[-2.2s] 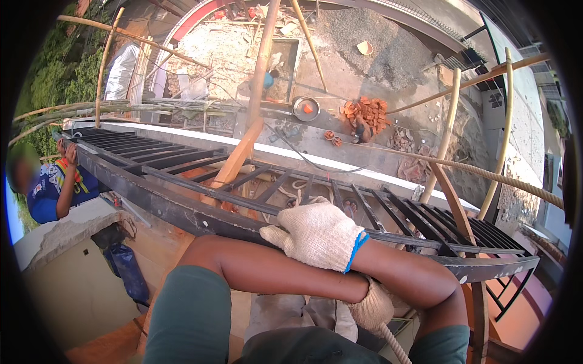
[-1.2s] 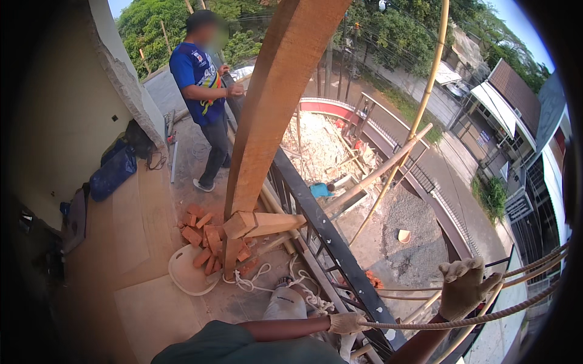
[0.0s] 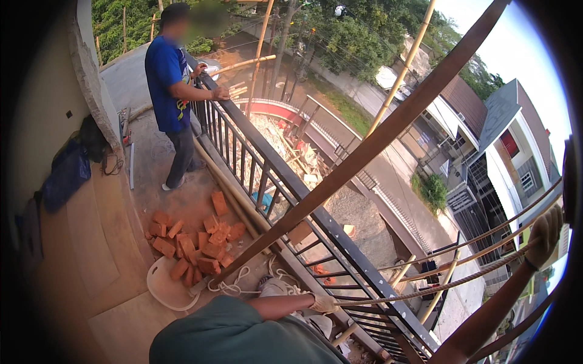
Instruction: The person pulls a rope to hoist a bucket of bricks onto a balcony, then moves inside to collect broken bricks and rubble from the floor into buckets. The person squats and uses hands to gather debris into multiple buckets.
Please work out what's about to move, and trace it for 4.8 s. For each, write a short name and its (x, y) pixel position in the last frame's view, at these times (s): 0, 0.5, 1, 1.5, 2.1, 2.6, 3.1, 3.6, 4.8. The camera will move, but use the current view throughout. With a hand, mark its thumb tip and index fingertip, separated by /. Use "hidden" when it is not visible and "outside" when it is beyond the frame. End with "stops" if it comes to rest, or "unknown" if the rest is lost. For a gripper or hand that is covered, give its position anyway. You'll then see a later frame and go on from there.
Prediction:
thick beige rope: (428, 290) (413, 294) (413, 314) (401, 305) (417, 301) (509, 255) (472, 271) (468, 289) outside
left hand: (340, 310)/(335, 314) (330, 311)/(326, 312) (344, 318)/(341, 319) (338, 302)/(330, 307) (483, 237)/(479, 216) (531, 208)/(526, 213) unknown
right hand: (551, 218)/(548, 216) (536, 237)/(525, 257) (520, 281)/(507, 299) (522, 282)/(507, 302) (514, 273)/(499, 292) (495, 272)/(480, 281) (462, 279)/(447, 282) (454, 293)/(434, 294) unknown

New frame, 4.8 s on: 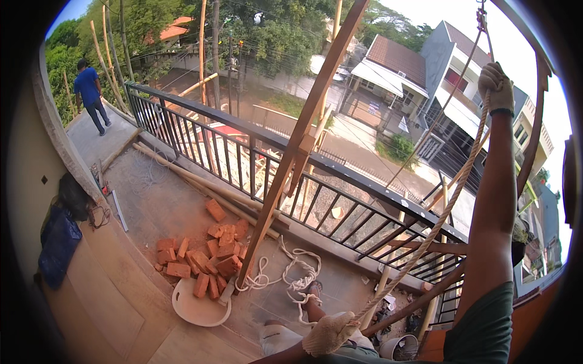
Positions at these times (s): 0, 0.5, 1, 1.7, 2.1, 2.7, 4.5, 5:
thick beige rope: (442, 218) (391, 250) (447, 194) (394, 211) (437, 184) (386, 217) (453, 181) (450, 209)
left hand: (355, 324)/(350, 323) (306, 298)/(301, 295) (491, 57)/(485, 68) (435, 136)/(431, 154) (355, 302)/(351, 313) (285, 272)/(285, 267) (444, 214)/(440, 233) (342, 302)/(347, 315)
right hand: (498, 63)/(502, 72) (493, 167)/(491, 187) (445, 227)/(429, 242) (372, 246)/(368, 248) (486, 23)/(471, 22) (486, 125)/(487, 144) unknown

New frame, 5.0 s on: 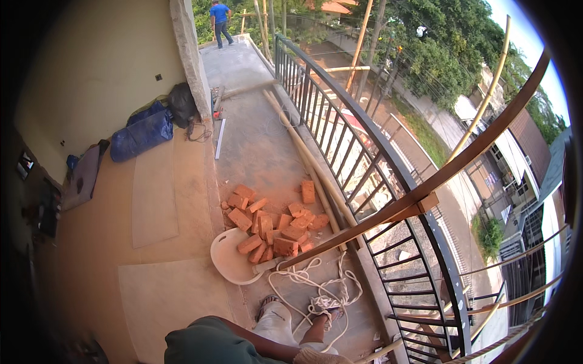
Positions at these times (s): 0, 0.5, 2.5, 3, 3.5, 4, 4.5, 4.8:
thick beige rope: (483, 349) (405, 358) (522, 299) (464, 282) (460, 311) (487, 288) (523, 274) (530, 261)
metal double hook: hidden hidden hidden (498, 235) (498, 235) (498, 235) (546, 240) (533, 253)
pink plastic bucket: hidden hidden hidden (483, 229) (483, 229) (483, 229) (509, 235) (495, 233)
pink plastic bucket: hidden hidden hidden (491, 246) (491, 246) (491, 246) (517, 274) (500, 281)
load of red bricks: hidden hidden hidden (483, 227) (483, 227) (483, 227) (512, 226) (500, 226)
left hand: (346, 354)/outside (312, 343)/(310, 342) (495, 307)/(486, 314) (392, 296)/(387, 295) (409, 283)/(417, 275) (498, 282)/(492, 288) (491, 288)/(484, 294) (513, 274)/(507, 282)

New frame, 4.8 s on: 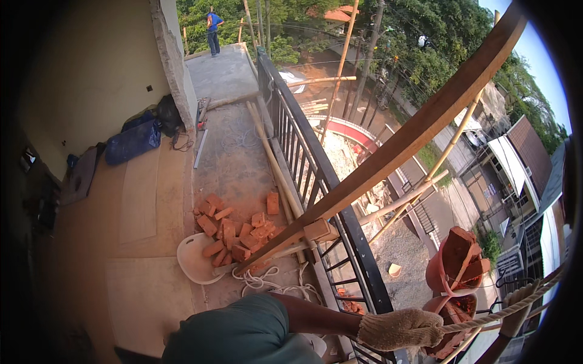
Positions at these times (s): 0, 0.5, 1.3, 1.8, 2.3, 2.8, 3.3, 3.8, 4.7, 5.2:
thick beige rope: (469, 324) (444, 285) (399, 311) (352, 245) (326, 237) (299, 243) (347, 284) (326, 278) (292, 305) (292, 305)
metal double hook: (503, 296) (489, 332) outside (269, 357) (281, 352) (292, 356) outside outside (329, 335) hidden
pink plastic bucket: (454, 266) (450, 315) outside (290, 352) (304, 350) (309, 352) (309, 352) (309, 352) (305, 349) (289, 345)
pink plastic bucket: (450, 324) (431, 363) outside (250, 362) (274, 356) (274, 349) stops
load of red bricks: (463, 258) (454, 308) outside (293, 351) (307, 349) (311, 351) (311, 351) (311, 351) (308, 347) (291, 342)
left hand: (433, 336)/(429, 341) (436, 296)/(427, 303) unknown

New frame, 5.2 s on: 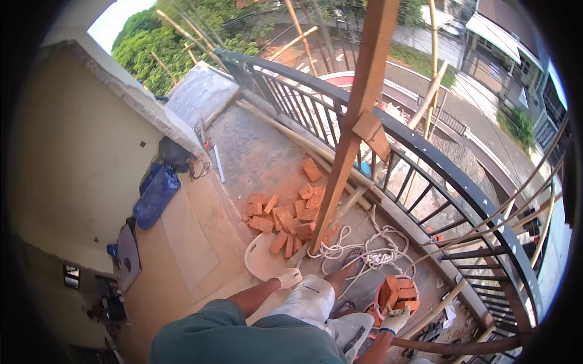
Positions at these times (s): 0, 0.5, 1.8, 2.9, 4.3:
pink plastic bucket: (397, 298) (372, 315) (252, 253) (273, 229) (273, 224)
load of red bricks: (398, 294) (370, 311) (251, 249) (278, 222) (277, 220)
left hand: (303, 277)/(301, 276) outside (193, 300)/(197, 302) (252, 244)/(253, 239) (279, 237)/(277, 233)
right hand: (412, 307)/(404, 314) (396, 309)/(393, 317) (264, 250)/(262, 257) (290, 225)/(287, 227) (288, 235)/(290, 229)

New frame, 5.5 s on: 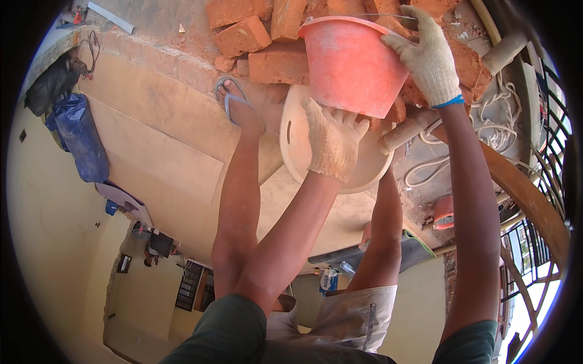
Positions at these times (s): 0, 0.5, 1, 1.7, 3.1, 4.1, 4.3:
pink plastic bucket: (353, 66) (353, 63) (319, 73) (323, 98) (311, 247) (410, 233) (415, 228)
left hand: (303, 97)/(328, 89) (302, 74)/(322, 65) (252, 78)/(277, 72) (256, 95)/(284, 87) (237, 184)/(246, 173) unknown
right hand: (388, 31)/(400, 12) (386, 31)/(411, 35) (365, 40)/(383, 52) (396, 72)/(392, 81) (364, 212)/(363, 215) (407, 226)/(403, 228) (416, 226)/(410, 230)

